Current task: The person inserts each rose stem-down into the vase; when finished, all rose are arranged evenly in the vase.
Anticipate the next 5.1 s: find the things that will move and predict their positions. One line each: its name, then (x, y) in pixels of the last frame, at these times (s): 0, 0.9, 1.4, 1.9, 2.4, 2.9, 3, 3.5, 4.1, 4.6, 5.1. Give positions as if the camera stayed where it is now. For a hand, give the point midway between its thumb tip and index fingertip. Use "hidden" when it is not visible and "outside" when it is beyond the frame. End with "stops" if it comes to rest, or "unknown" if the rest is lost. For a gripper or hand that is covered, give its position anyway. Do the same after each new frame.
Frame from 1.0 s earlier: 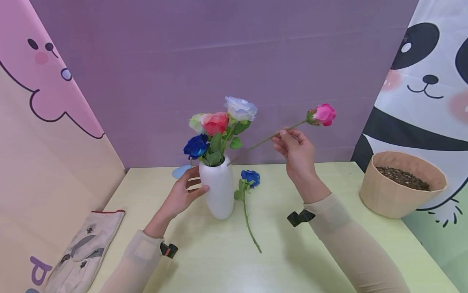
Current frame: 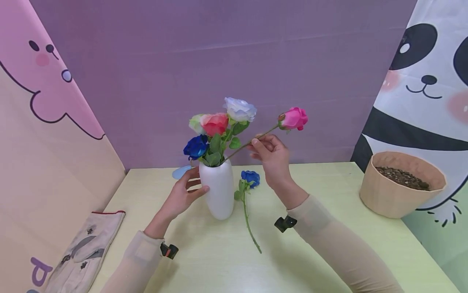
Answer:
bright pink rose: (294, 120) (273, 123) (264, 122) (264, 128) (262, 126) stops
right hand: (262, 139) (251, 145) (246, 147) (248, 150) (257, 155) (257, 168) (257, 172) (256, 184) (255, 196) (251, 198) (254, 193)

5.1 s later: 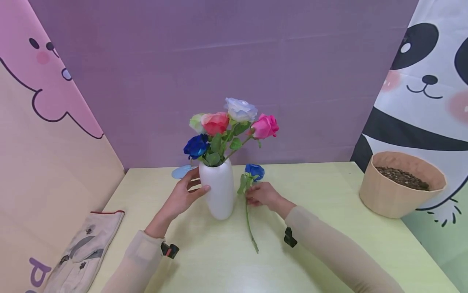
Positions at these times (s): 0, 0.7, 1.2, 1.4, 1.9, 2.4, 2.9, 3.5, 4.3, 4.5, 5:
blue rose with light green leaves: (254, 173) (283, 144) (302, 138) (310, 136) (317, 136) (318, 132) (316, 128) (299, 135) (292, 132) stops
right hand: (255, 192) (270, 163) (281, 150) (285, 144) (291, 136) (290, 133) (285, 132) (272, 140) (267, 141) stops

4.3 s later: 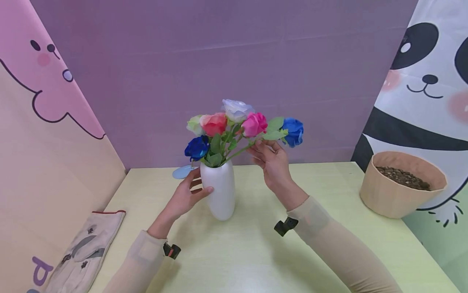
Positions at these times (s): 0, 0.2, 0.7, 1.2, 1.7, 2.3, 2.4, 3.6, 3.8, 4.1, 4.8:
blue rose with light green leaves: (291, 132) (291, 132) (292, 131) (296, 133) (301, 133) (302, 133) (302, 132) (284, 119) (284, 119) (272, 114) (249, 110)
right hand: (267, 141) (267, 142) (267, 141) (268, 141) (271, 139) (272, 139) (271, 139) (268, 139) (264, 140) (256, 144) (246, 147)

